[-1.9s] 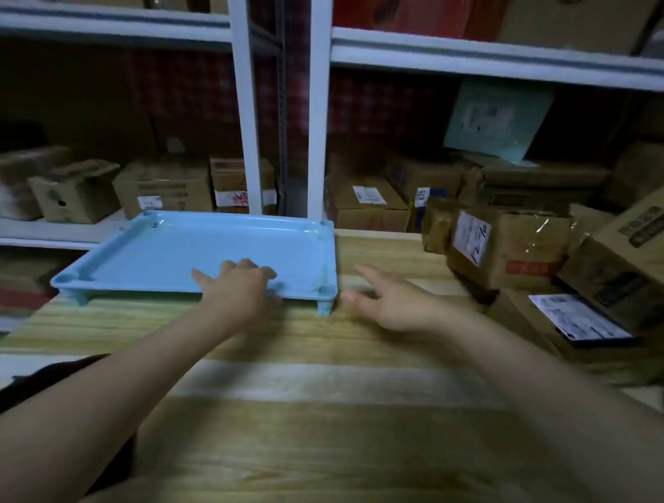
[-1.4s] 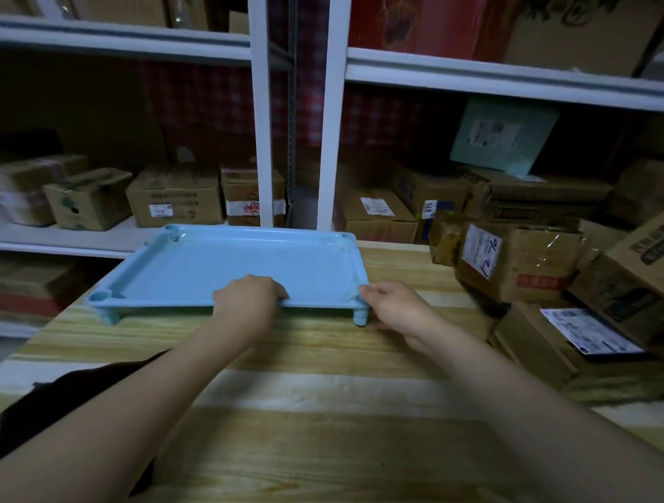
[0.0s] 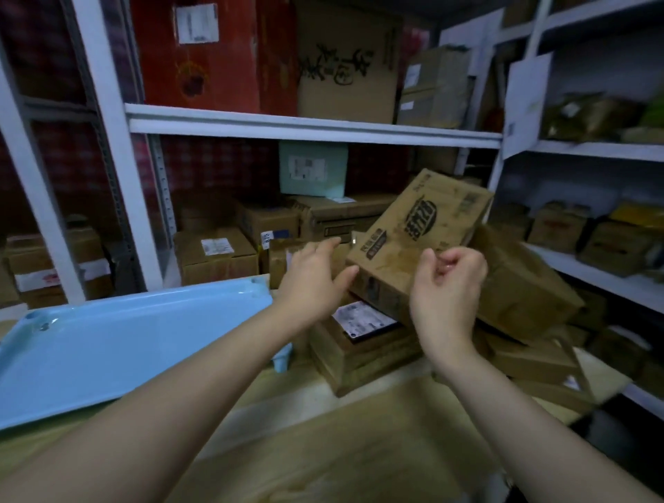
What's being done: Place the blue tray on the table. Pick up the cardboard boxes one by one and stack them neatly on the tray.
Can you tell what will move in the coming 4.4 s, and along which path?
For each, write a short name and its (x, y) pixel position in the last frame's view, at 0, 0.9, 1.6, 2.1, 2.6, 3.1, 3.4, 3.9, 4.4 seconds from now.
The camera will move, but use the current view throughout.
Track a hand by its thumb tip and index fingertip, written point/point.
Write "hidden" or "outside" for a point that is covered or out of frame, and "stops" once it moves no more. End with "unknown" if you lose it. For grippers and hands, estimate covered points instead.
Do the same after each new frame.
large cardboard box with dark oval logo: (417, 239) (381, 182) (349, 194) (339, 196) (327, 206) (314, 214) (319, 217) (317, 198) (311, 207)
left hand: (354, 263)/(337, 233) (301, 203)/(299, 205) (260, 206)/(273, 201) (263, 221)/(276, 217) (303, 212)/(280, 209) (309, 218)/(301, 217) (285, 216)/(260, 211) (248, 189)/(248, 199) (222, 189)/(269, 216)
right hand: (432, 246)/(442, 253) (400, 243)/(394, 233) (382, 235)/(370, 230) (377, 227)/(373, 221) (389, 226)/(365, 222) (364, 239)/(375, 230) (368, 236)/(362, 237) (366, 243)/(351, 240) (349, 233)/(336, 240)

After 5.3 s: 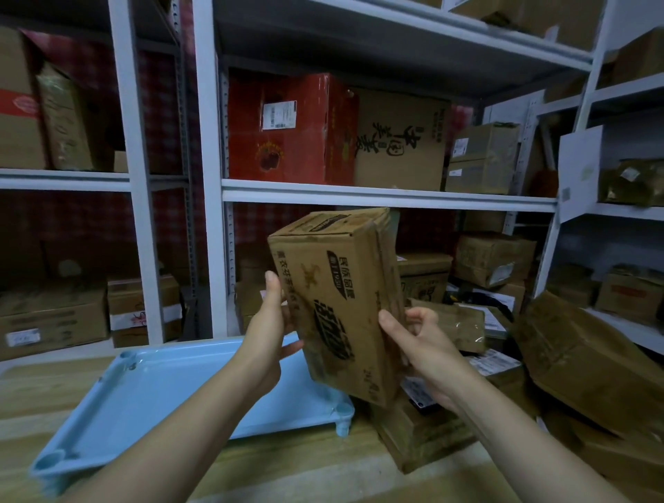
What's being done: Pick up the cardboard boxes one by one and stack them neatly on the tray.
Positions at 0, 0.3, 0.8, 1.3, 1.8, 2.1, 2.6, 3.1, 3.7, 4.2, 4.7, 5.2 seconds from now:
large cardboard box with dark oval logo: (339, 301) (334, 295) (339, 293) (297, 282) (265, 289) (280, 297) (229, 338) (163, 368) (148, 370) (122, 371) stops
small taped cardboard box with black banner: (420, 423) (420, 423) (420, 423) (420, 423) (420, 423) (420, 423) (420, 423) (420, 423) (420, 423) (420, 423) (420, 423) (436, 411)
left hand: (275, 270)/(315, 291) (305, 281)/(276, 289) (301, 270)/(300, 294) (227, 255)/(287, 278) (219, 272)/(256, 282) (249, 303)/(220, 268) (106, 329)/(127, 330) (57, 451)/(79, 397) (55, 446)/(35, 395) (209, 362)/(211, 327) (383, 384)/(370, 369) (391, 378)/(377, 364)
right hand: (379, 313)/(398, 309) (391, 309)/(386, 308) (409, 288)/(383, 287) (363, 269)/(343, 256) (346, 265)/(323, 264) (330, 287)/(308, 310) (231, 339)/(230, 341) (163, 359)/(152, 370) (140, 363)/(147, 374) (293, 360)/(288, 366) (488, 398)/(494, 418) (508, 396)/(492, 407)

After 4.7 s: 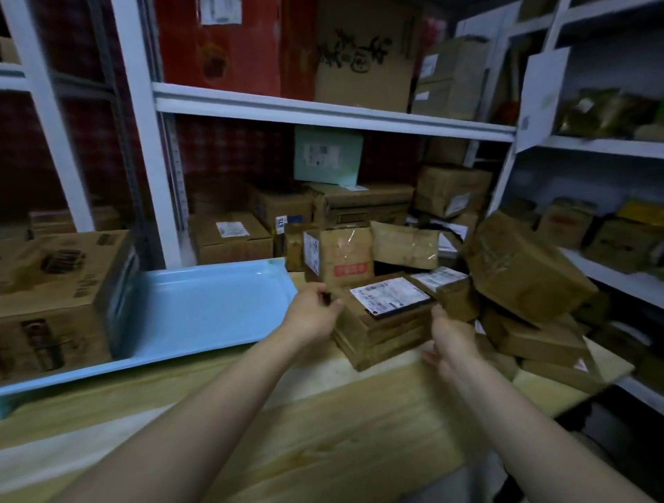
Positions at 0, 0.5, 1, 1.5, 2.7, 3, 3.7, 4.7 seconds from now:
small taped cardboard box with black banner: (384, 316) (389, 317) (381, 291) (375, 274) (377, 253) (372, 247) (349, 251) (355, 258)
left hand: (341, 295)/(329, 285) (349, 291)/(336, 280) (320, 250)/(322, 252) (303, 235)/(318, 249) (294, 208)/(325, 217) (305, 207)/(317, 213) (320, 226)/(309, 229) (303, 217)/(328, 231)
right hand: (436, 304)/(440, 321) (453, 302)/(439, 313) (450, 288)/(430, 295) (427, 280)/(411, 272) (431, 269)/(407, 273) (428, 265)/(403, 267) (405, 275)/(395, 263) (391, 282)/(394, 280)

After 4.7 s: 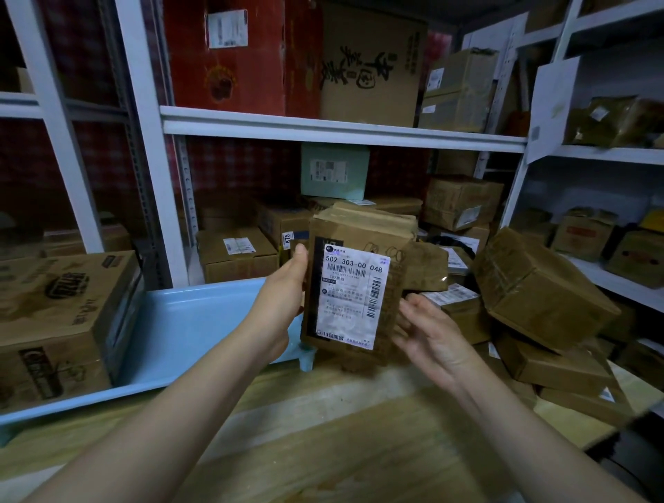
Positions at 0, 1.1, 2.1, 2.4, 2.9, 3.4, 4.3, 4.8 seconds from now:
small taped cardboard box with black banner: (357, 282) (351, 272) (343, 268) (340, 266) (332, 268) (274, 267) (228, 263) (200, 274)
left hand: (302, 241)/(328, 254) (311, 262)/(314, 264) (293, 224)/(304, 224) (297, 232)/(317, 263) (287, 272)/(289, 264) (271, 243)/(277, 259) (153, 216)/(204, 240) (144, 259)/(142, 239)
right hand: (395, 307)/(398, 304) (399, 276)/(369, 281) (392, 274)/(394, 258) (399, 274)/(392, 252) (385, 280)/(374, 266) (344, 282)/(331, 268) (299, 249)/(293, 246) (262, 271)/(259, 272)

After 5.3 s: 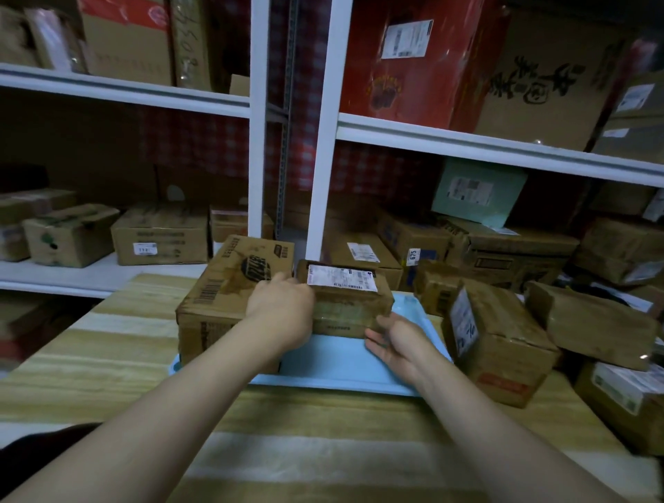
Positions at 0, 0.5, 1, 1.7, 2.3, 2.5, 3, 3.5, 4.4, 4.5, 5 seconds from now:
small taped cardboard box with black banner: (344, 299) (344, 301) (344, 303) (330, 306) (309, 313) (312, 314) (314, 315) (307, 315) stops
cardboard box with red print and handwritten label: (498, 340) (498, 340) (498, 340) (498, 340) (498, 340) (498, 340) (498, 340) (498, 340) (518, 318) (524, 308) (565, 302)
left hand: (291, 312)/(308, 291) (286, 308)/(303, 279) (284, 310)/(307, 279) (287, 305)/(309, 273) (275, 308)/(295, 276) (297, 298)/(287, 263) (286, 311)/(251, 274) (426, 311)/(407, 283) (524, 344)/(519, 312) (541, 348)/(489, 290) (565, 347)/(515, 300)
right hand: (375, 321)/(370, 310) (379, 303)/(381, 308) (381, 287)/(381, 300) (352, 301)/(347, 295) (337, 302)/(333, 309) (342, 300)/(339, 311) (344, 312)/(342, 316) (466, 305)/(467, 301) (584, 350)/(557, 351) (601, 355)/(566, 354) (625, 363)/(596, 354)

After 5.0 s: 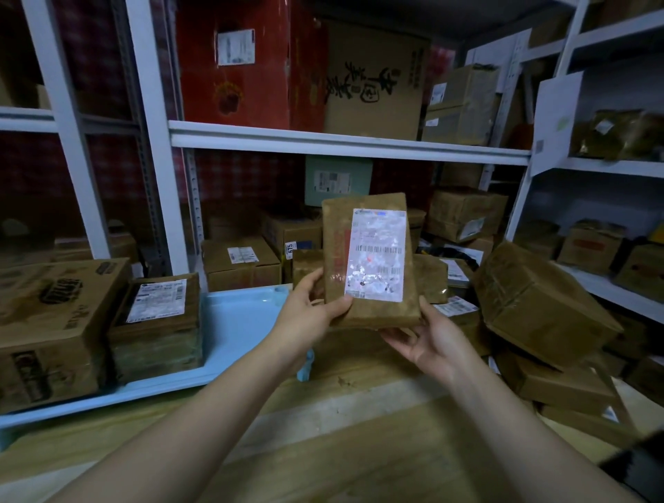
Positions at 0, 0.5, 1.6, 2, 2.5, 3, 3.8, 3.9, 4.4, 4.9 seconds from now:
cardboard box with red print and handwritten label: (369, 261) (376, 280) (356, 282) (367, 280) (361, 292) (351, 282) (350, 292) (349, 289) (357, 288) (346, 304)
left hand: (351, 296)/(325, 267) (336, 313)/(335, 274) (306, 262)/(303, 261) (299, 290)/(297, 276) (282, 270)/(309, 279) (304, 284)/(294, 280) (311, 279)/(300, 271) (313, 289)/(298, 272) (314, 288)/(321, 287) (318, 299)/(307, 280)
right hand: (412, 298)/(397, 297) (407, 299)/(392, 299) (428, 296)/(411, 293) (441, 293)/(424, 293) (416, 294)/(411, 282) (417, 288)/(399, 287) (415, 283)/(396, 279) (413, 283)/(400, 278) (411, 286)/(392, 279) (384, 312)/(396, 272)

